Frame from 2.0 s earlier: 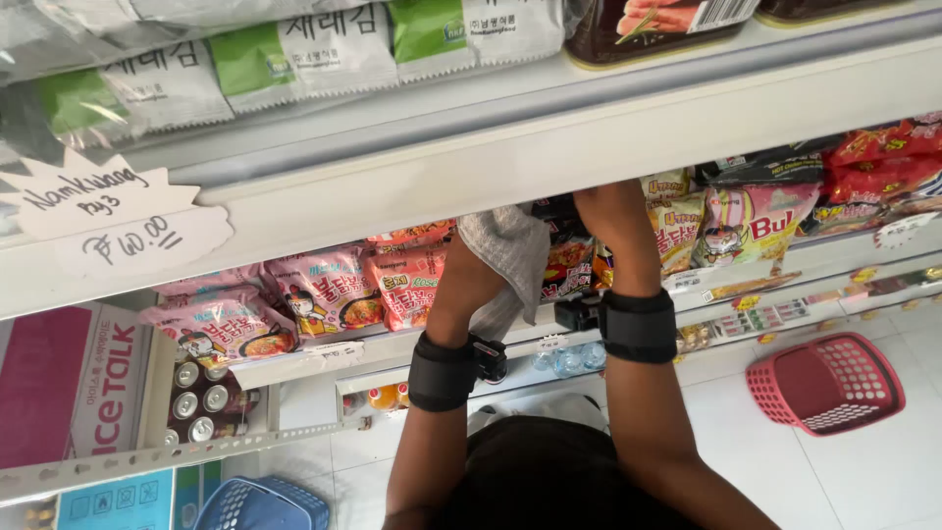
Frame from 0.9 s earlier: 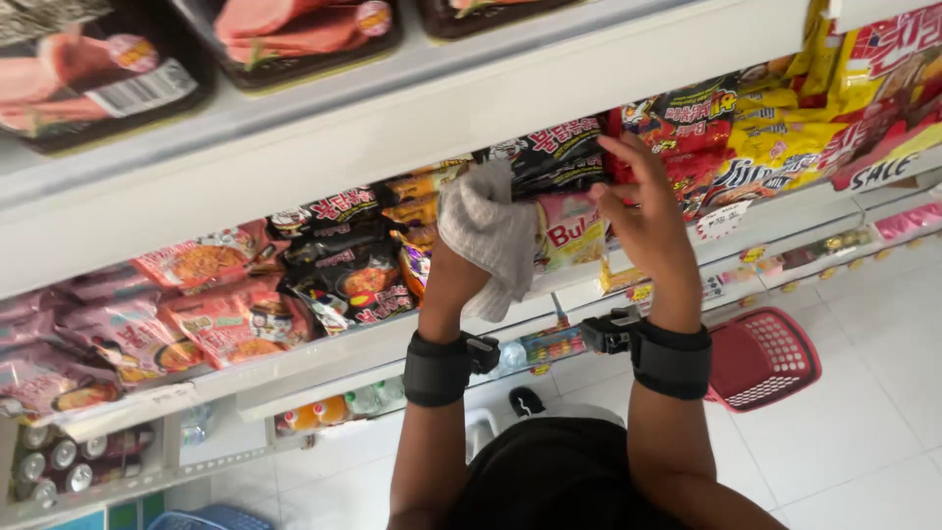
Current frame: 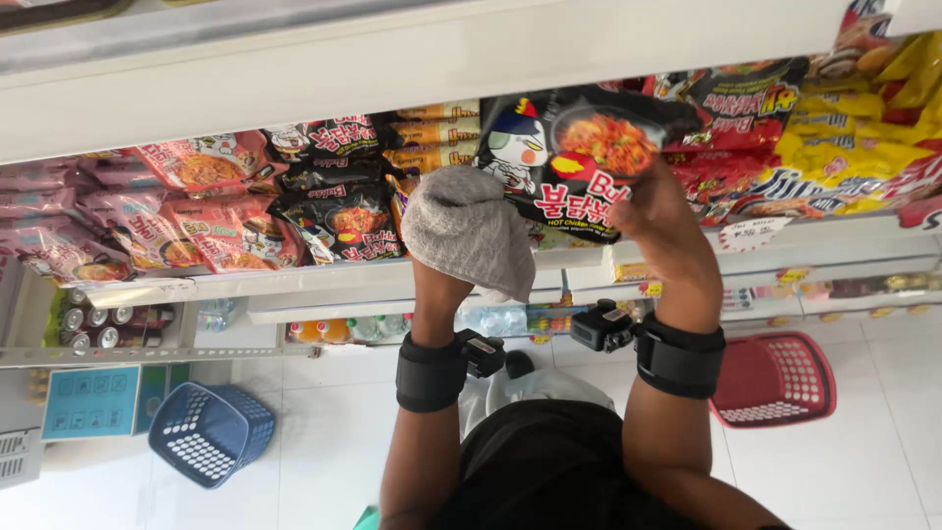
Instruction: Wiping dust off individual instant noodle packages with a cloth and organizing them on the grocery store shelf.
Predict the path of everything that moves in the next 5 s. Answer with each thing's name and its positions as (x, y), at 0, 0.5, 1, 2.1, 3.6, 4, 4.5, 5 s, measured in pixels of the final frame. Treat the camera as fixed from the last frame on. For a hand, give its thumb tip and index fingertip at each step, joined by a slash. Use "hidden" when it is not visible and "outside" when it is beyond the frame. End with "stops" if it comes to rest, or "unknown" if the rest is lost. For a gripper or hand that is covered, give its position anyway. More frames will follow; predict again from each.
gray cloth: (468, 233) (394, 243) (268, 339) (216, 370) (239, 371) (232, 366) (239, 380) (296, 358)
black Buldak noodle pack: (581, 159) (457, 202) (254, 329) (177, 373) (205, 389) (226, 367) (233, 358) (336, 373)
left hand: (494, 234)/(461, 190) (416, 255)/(383, 214) (299, 315)/(222, 272) (246, 367)/(212, 328) (276, 379)/(243, 330) (247, 365)/(227, 323) (272, 371)/(237, 323) (340, 371)/(320, 334)
right hand: (617, 199)/(623, 124) (471, 242)/(485, 176) (313, 366)/(357, 230) (242, 358)/(242, 320) (238, 399)/(247, 337) (285, 360)/(293, 322) (298, 361)/(323, 298) (370, 379)/(364, 318)

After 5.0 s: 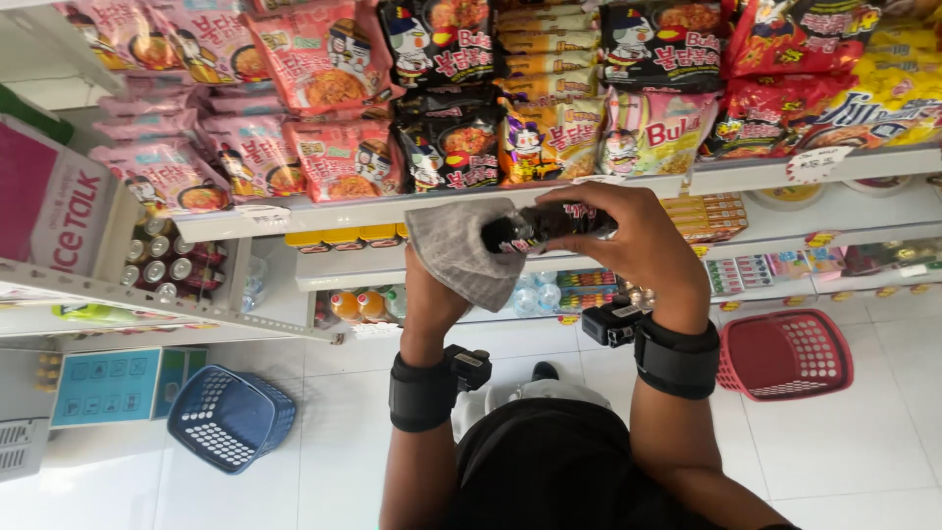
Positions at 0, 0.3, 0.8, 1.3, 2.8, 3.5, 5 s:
gray cloth: (461, 250) (451, 240) (453, 220) (372, 167) (443, 173) (441, 129) (435, 128)
black Buldak noodle pack: (549, 227) (588, 176) (525, 139) (506, 59) (467, 87) (475, 73) (456, 54)
left hand: (503, 262)/(487, 224) (472, 235)/(445, 207) (472, 203)/(448, 158) (381, 152)/(378, 126) (452, 180)/(458, 156) (437, 130)/(439, 96) (437, 129)/(435, 95)
right hand: (548, 258)/(542, 200) (617, 195)/(629, 159) (573, 166)/(607, 92) (523, 82)/(553, 45) (488, 125)/(490, 109) (482, 98)/(485, 54) (519, 95)/(533, 33)

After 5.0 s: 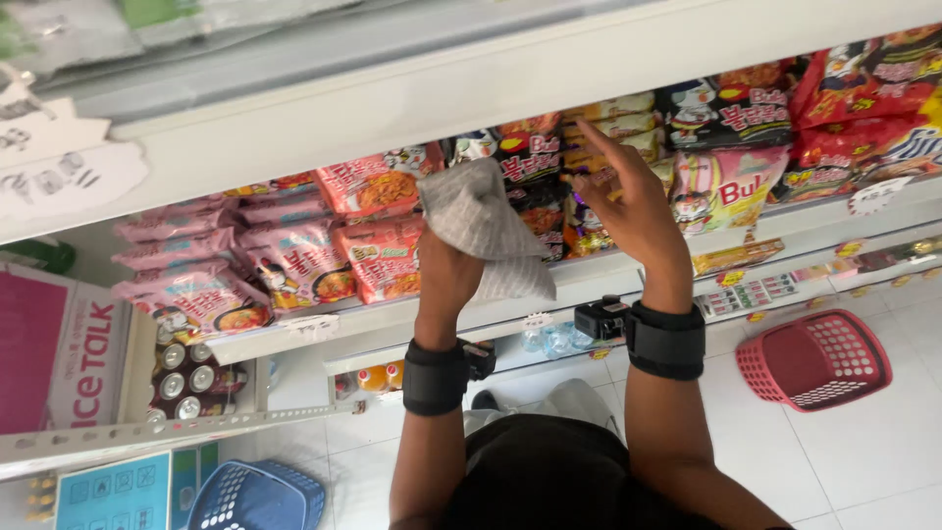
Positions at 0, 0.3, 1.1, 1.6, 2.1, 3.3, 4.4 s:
gray cloth: (483, 224) (555, 203) (623, 162) (640, 190) (557, 230) (498, 359) (526, 380)
black Buldak noodle pack: (726, 110) (726, 110) (763, 86) (777, 107) (745, 113) (558, 339) (584, 335)
left hand: (485, 225)/(479, 190) (552, 197)/(543, 160) (633, 162)/(621, 138) (648, 201)/(644, 175) (566, 240)/(553, 211) (520, 354)/(493, 317) (562, 365)/(537, 321)
right hand: (573, 183)/(583, 121) (677, 151)/(697, 94) (757, 142)/(766, 84) (762, 149)/(795, 85) (739, 177)/(766, 122) (567, 382)/(540, 303) (603, 311)/(607, 276)

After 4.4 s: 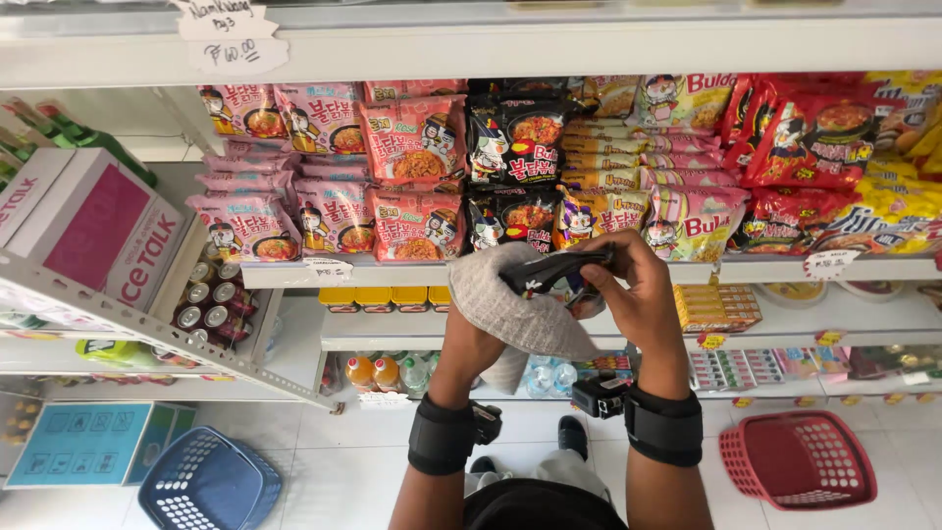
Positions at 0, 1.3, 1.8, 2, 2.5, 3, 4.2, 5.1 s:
gray cloth: (508, 306) (523, 313) (520, 309) (526, 314) (506, 299) (553, 290) (564, 278) (461, 168)
black Buldak noodle pack: (559, 275) (573, 281) (582, 280) (581, 276) (576, 284) (618, 262) (620, 224) (538, 129)
left hand: (539, 300)/(525, 259) (546, 315)/(532, 263) (526, 300)/(520, 261) (538, 318)/(522, 261) (497, 288)/(492, 266) (562, 294)/(568, 264) (577, 275)/(557, 236) (476, 166)/(470, 138)
right hand: (580, 270)/(588, 247) (598, 268)/(606, 249) (597, 268)/(606, 261) (612, 257)/(618, 251) (585, 312)/(578, 272) (669, 273)/(654, 239) (699, 235)/(674, 185) (560, 128)/(592, 102)

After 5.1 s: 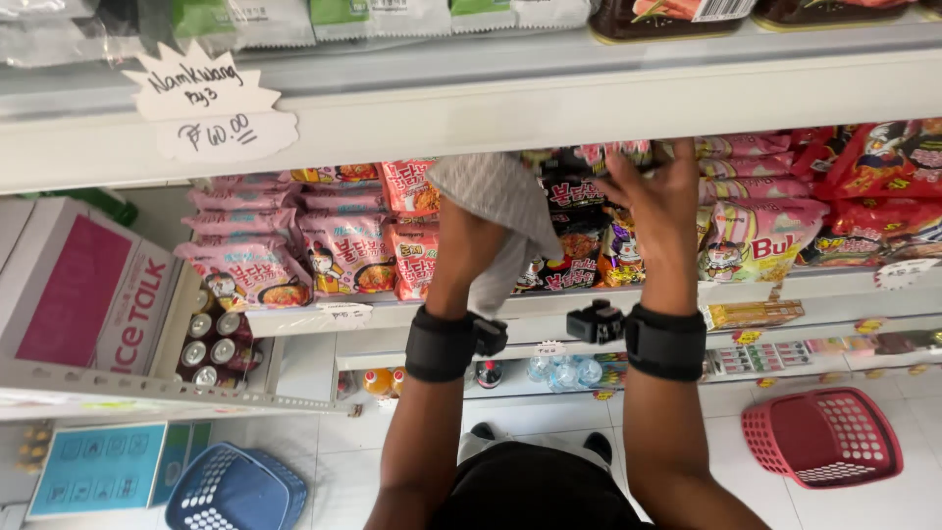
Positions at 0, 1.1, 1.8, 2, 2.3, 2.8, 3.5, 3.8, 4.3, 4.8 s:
gray cloth: (497, 206) (598, 251) (713, 254) (687, 259) (680, 276) (668, 260) (635, 236) (635, 245) (610, 288) (680, 244)
black Buldak noodle pack: (586, 159) (551, 191) stops
pink and pale yellow Buldak noodle pack: (761, 238) (761, 238) (761, 238) (746, 238) (750, 236) (717, 201) (691, 187) (686, 173) stops
yellow-orange Buldak noodle pack: (626, 250) (626, 250) (626, 250) (626, 250) (626, 250) (626, 250) (626, 250) (626, 250) (660, 228) (761, 183)
left hand: (515, 204)/(506, 170) (607, 257)/(601, 215) (710, 255)/(701, 220) (686, 261)/(672, 228) (706, 281)/(677, 242) (660, 242)/(639, 206) (614, 217)/(609, 189) (624, 239)/(617, 199) (631, 289)/(602, 255) (667, 229)/(657, 197)
right hand: (614, 161)/(651, 128) (687, 240)/(699, 189) (786, 249)/(792, 192) (767, 248)/(781, 199) (791, 244)/(798, 209) (770, 205)/(807, 153) (691, 200)/(701, 165) (711, 195)/(712, 161) (688, 263)/(683, 234) (827, 191)/(849, 149)

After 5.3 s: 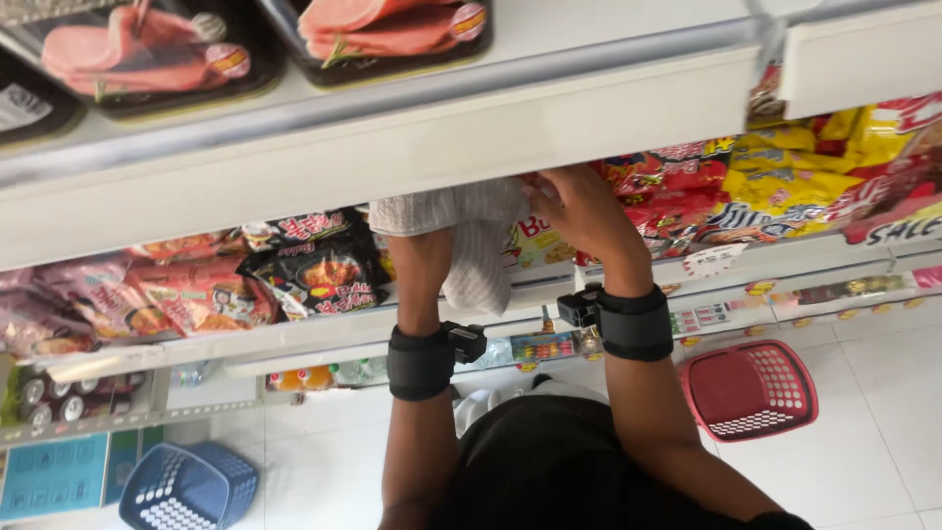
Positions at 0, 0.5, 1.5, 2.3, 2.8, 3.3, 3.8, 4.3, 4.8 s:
gray cloth: (464, 228) (392, 298) (402, 304) (420, 307) (444, 337) (359, 342) (363, 359) (353, 429) (333, 443)
yellow-orange Buldak noodle pack: (384, 262) (384, 262) (369, 277) (428, 313) (485, 356) (322, 434) (277, 488) outside outside
left hand: (440, 211)/(418, 177) (399, 287)/(392, 256) (412, 303)/(412, 271) (431, 306)/(427, 275) (469, 319)/(422, 281) (390, 343)/(351, 296) (400, 385)/(382, 337) (351, 384)/(328, 340) (346, 477)/(346, 441)
right hand: (526, 194)/(522, 167) (458, 244)/(466, 224) (430, 258)/(423, 222) (482, 253)/(482, 215) (523, 318)/(508, 271) (456, 332)/(460, 282) (412, 390)/(415, 348) (441, 422)/(450, 359) (464, 450)/(443, 360)

